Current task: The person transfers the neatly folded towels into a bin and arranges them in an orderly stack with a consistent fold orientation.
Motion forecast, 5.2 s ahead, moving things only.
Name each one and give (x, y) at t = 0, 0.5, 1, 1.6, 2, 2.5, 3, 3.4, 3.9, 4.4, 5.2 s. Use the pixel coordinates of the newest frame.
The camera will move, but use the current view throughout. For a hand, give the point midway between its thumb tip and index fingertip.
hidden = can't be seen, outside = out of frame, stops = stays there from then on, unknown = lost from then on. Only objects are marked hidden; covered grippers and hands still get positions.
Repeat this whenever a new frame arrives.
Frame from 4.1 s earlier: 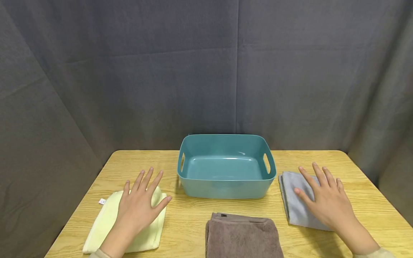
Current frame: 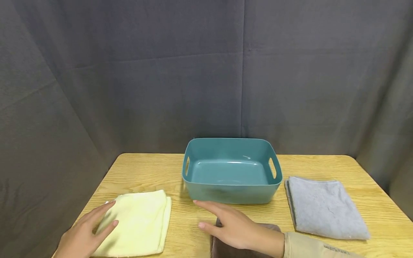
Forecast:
left hand: (124, 205) (117, 206) (112, 203) (112, 203) (113, 203) (115, 204) (116, 204) (118, 207) stops
right hand: (197, 206) (186, 195) (178, 190) (170, 186) (168, 187) (165, 192) (169, 196) (170, 201) (166, 206) (165, 209) (163, 209)

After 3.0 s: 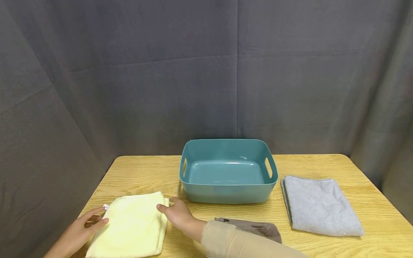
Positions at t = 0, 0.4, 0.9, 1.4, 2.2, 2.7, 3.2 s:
folded pale yellow towel: (130, 225) (130, 225) (129, 225) (129, 224) (128, 224) (129, 222) (134, 217)
right hand: (167, 197) (168, 202) (164, 208) (162, 210) (161, 210) (162, 206) (168, 200)

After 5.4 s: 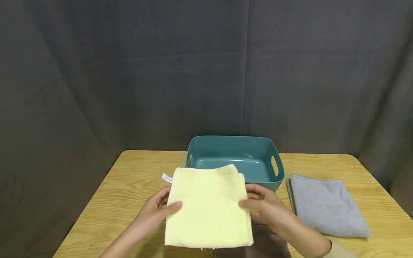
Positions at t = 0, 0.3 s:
folded pale yellow towel: (208, 206) (219, 206)
left hand: (184, 191) (194, 191)
right hand: (237, 190) (247, 190)

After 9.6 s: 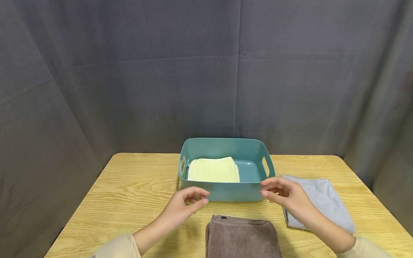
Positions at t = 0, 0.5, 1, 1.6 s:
left hand: (210, 194) (210, 205) (212, 220) (211, 228)
right hand: (259, 185) (265, 197) (271, 209) (276, 221)

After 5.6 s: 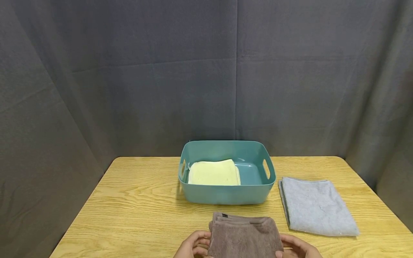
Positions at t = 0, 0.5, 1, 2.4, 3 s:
folded brown towel: (245, 241) (244, 238) (242, 234) (231, 216) hidden
left hand: (214, 237) (212, 232) (209, 226) (197, 201) unknown
right hand: (272, 236) (272, 231) (270, 222) (258, 196) unknown

